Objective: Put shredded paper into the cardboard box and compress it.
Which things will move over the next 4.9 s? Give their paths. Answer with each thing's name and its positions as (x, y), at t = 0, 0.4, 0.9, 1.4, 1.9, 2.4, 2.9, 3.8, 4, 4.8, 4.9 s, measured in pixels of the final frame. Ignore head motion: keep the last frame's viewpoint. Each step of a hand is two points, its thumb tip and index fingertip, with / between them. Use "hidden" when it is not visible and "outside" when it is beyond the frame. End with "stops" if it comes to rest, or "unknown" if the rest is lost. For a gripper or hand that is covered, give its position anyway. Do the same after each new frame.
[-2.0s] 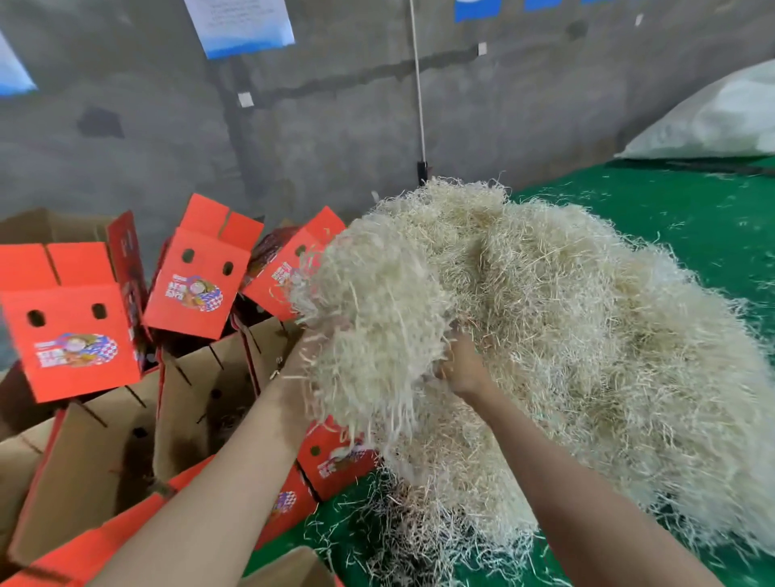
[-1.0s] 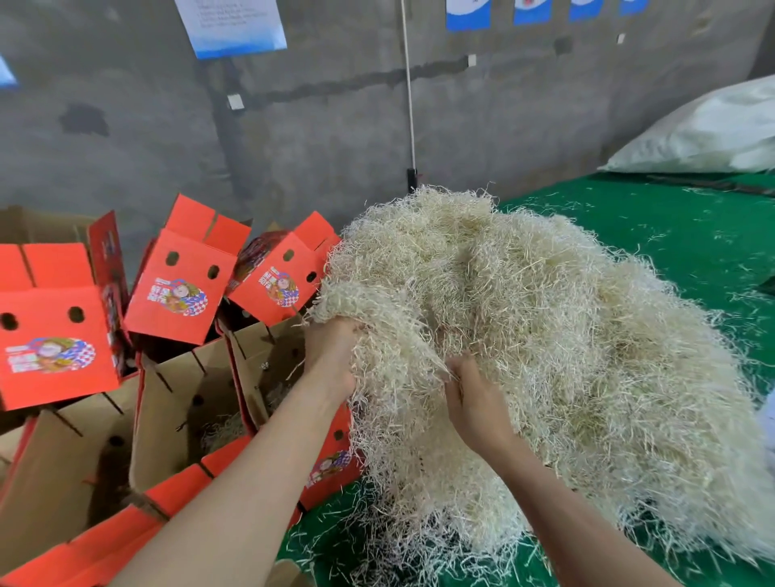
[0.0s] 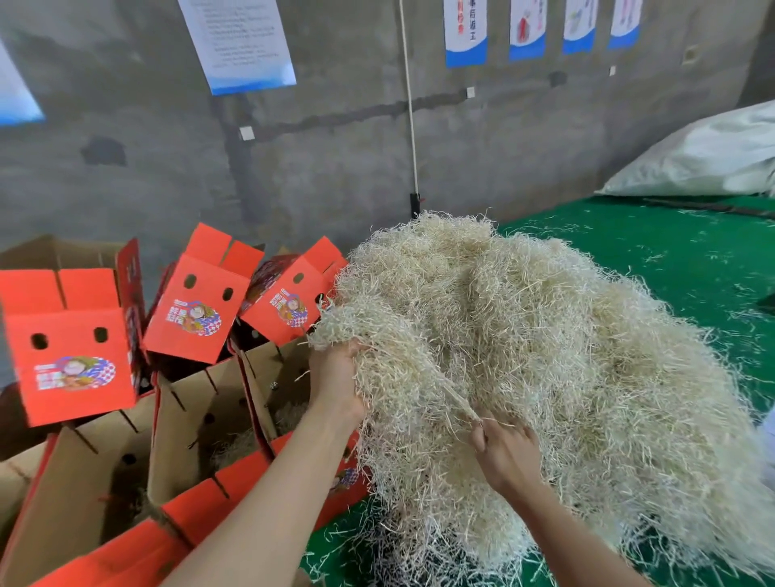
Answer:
bunch of shredded paper: (381, 357) (396, 354) (385, 351) (351, 272) (369, 362) (258, 497) outside outside outside outside outside
left hand: (363, 348)/(363, 340) (366, 338)/(378, 337) (371, 337)/(357, 337) (327, 285)/(334, 280) (346, 362)/(341, 359) unknown
right hand: (477, 424)/(474, 426) (440, 375)/(432, 365) (466, 426)/(464, 417) (461, 432)/(464, 419) (430, 359)/(433, 325) unknown

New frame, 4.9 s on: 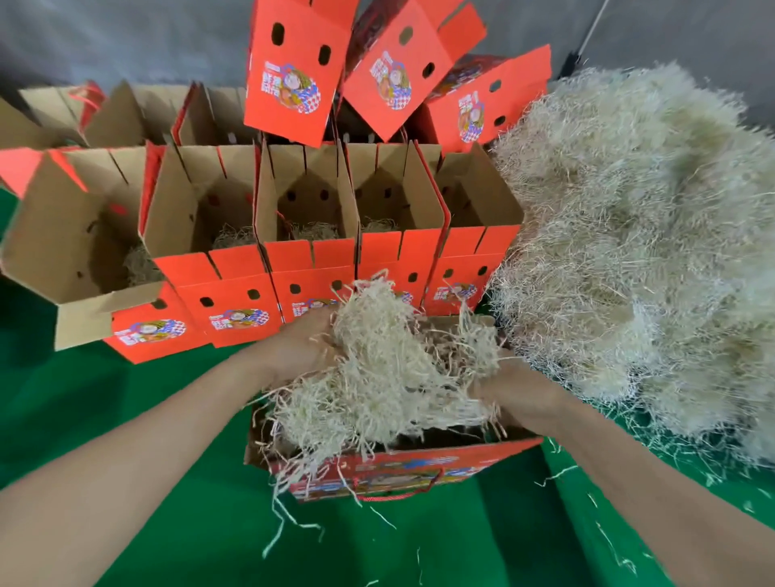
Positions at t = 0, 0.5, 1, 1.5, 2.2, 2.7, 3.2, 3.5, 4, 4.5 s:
bunch of shredded paper: (378, 378) (389, 395) (388, 389) (392, 396) (390, 395) (392, 399) (412, 390) (424, 391) (405, 386) (416, 394)
left hand: (335, 361)/(360, 335) (356, 381)/(366, 340) (353, 351)/(337, 315) (352, 384)/(352, 355) (346, 351)/(348, 353) (364, 367)/(341, 348) (353, 368)/(357, 345) (358, 426)/(356, 380) (382, 351)/(349, 328) (390, 395)/(381, 347)
right hand: (458, 400)/(444, 376) (469, 394)/(462, 378) (454, 373)/(483, 350) (454, 365)/(477, 336) (455, 377)/(490, 341) (453, 379)/(461, 362) (487, 373)/(469, 373) (470, 362)/(467, 365) (411, 379)/(416, 362) (397, 383)/(419, 352)

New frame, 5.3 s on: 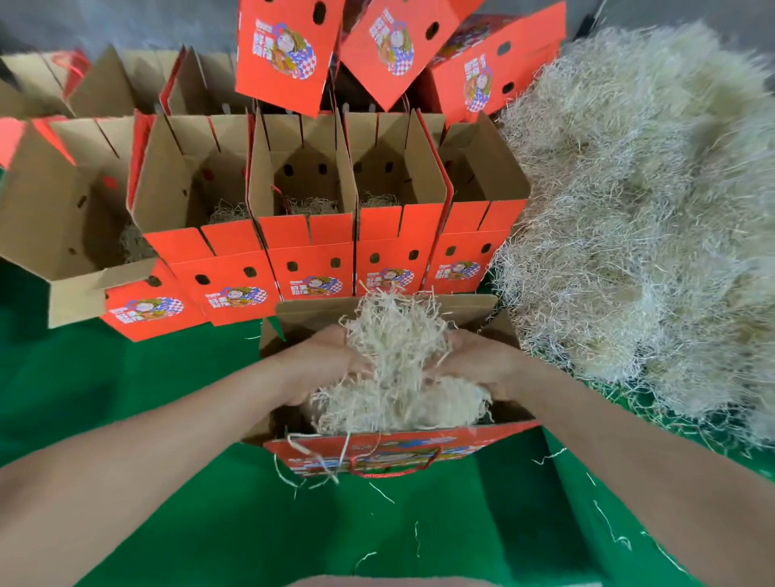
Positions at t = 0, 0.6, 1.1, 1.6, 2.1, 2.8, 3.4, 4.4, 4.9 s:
bunch of shredded paper: (394, 369) (383, 363) (397, 367) (397, 364) (392, 367) (387, 364) (389, 386) (380, 408) (377, 415)
left hand: (363, 368)/(354, 348) (396, 343)/(386, 337) (361, 377)/(360, 363) (373, 364)/(362, 355) (374, 369)/(366, 345) (372, 379)/(385, 351) (356, 369)/(348, 354) (324, 390)/(329, 382) (324, 434)/(331, 435)
right hand: (421, 382)/(415, 358) (401, 380)/(413, 328) (444, 359)/(440, 356) (452, 336)/(437, 345) (426, 382)/(440, 351) (387, 388)/(396, 350) (417, 378)/(427, 366) (442, 367)/(447, 377) (419, 432)/(394, 430)

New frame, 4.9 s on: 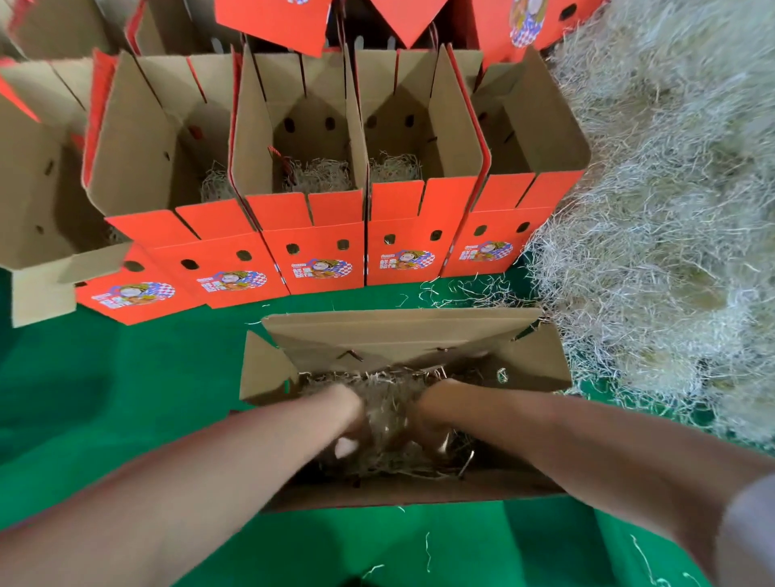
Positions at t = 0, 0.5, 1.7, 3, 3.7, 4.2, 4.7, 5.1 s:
bunch of shredded paper: (387, 421) (394, 416) (390, 417) (384, 417) (383, 415) (381, 443) outside outside
red cardboard gift box: (402, 411) (402, 411) (402, 411) (402, 411) (402, 411) (402, 411) (394, 415) (328, 377)
left hand: (329, 443)/(336, 440) (358, 422)/(372, 416) (340, 437)/(359, 423) (354, 468)/(384, 441) (313, 455)/(303, 445) (316, 456)/(304, 452) (288, 386)/(283, 373) (194, 313)/(166, 253)
right hand: (434, 445)/(407, 435) (418, 408)/(406, 405) (447, 418)/(409, 412) (444, 449)/(402, 437) (475, 438)/(469, 430) (444, 430)/(433, 432) (460, 333)/(443, 293) (395, 267)/(404, 256)

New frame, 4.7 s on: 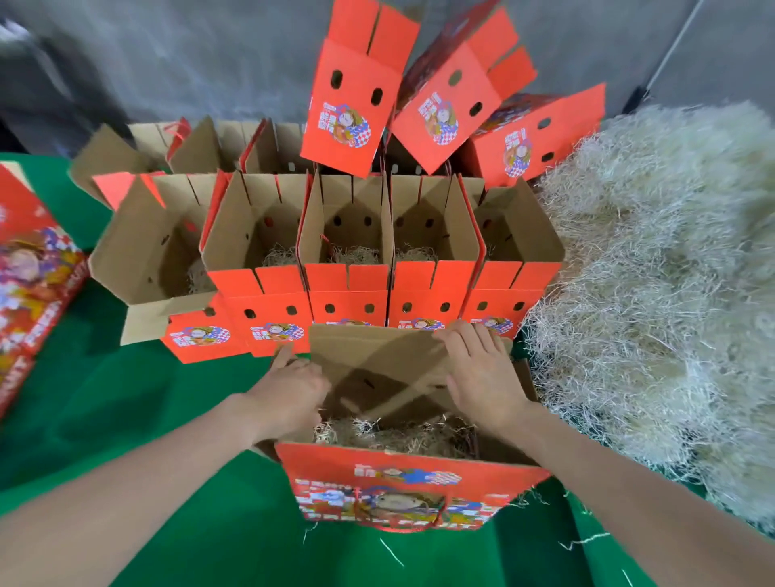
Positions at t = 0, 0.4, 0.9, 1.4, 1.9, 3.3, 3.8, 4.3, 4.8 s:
red cardboard gift box: (400, 436) (350, 396) (338, 371) (334, 105) outside (240, 89) stops
red cardboard gift box: (10, 369) (10, 369) (10, 369) (10, 369) (10, 369) outside outside (7, 396) (273, 411)
left hand: (315, 410)/(311, 400) (260, 337)/(248, 294) (317, 356)/(308, 362) (399, 60)/outside (174, 83)/(156, 28) outside outside (0, 321)/outside (204, 329)/(210, 330)
right hand: (457, 375)/(443, 339) (409, 319)/(416, 313) (417, 306)/(417, 314) (469, 160)/(460, 158) (349, 64)/(348, 60) (71, 208)/(56, 212) outside (120, 322)/(111, 319) (347, 323)/(343, 326)

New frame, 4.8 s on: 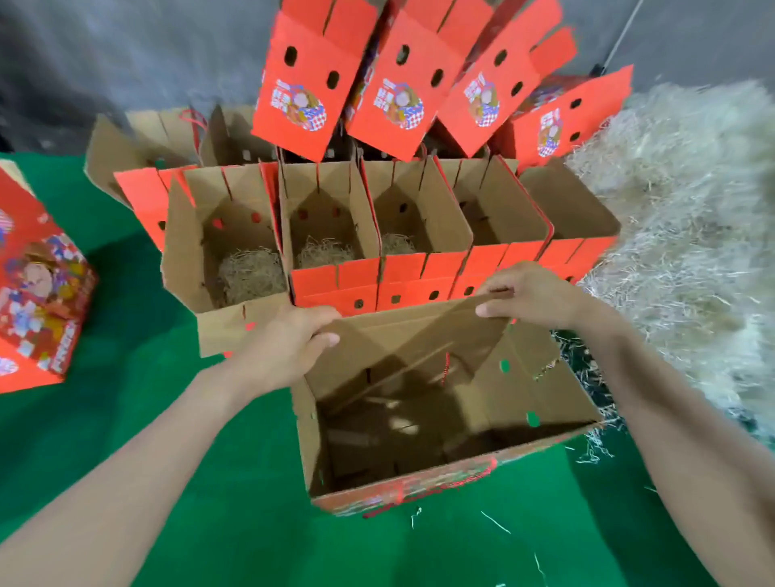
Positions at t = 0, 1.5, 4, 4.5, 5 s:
red cardboard gift box: (430, 405) (604, 357) stops
bunch of shredded paper: hidden hidden hidden (703, 273) (716, 175)
left hand: (335, 331)/(340, 332) (704, 325)/(688, 293) unknown
right hand: (477, 311)/(475, 314) (689, 369)/(667, 335) (738, 266)/(738, 238) (739, 290)/(722, 287) (705, 306)/(688, 304)

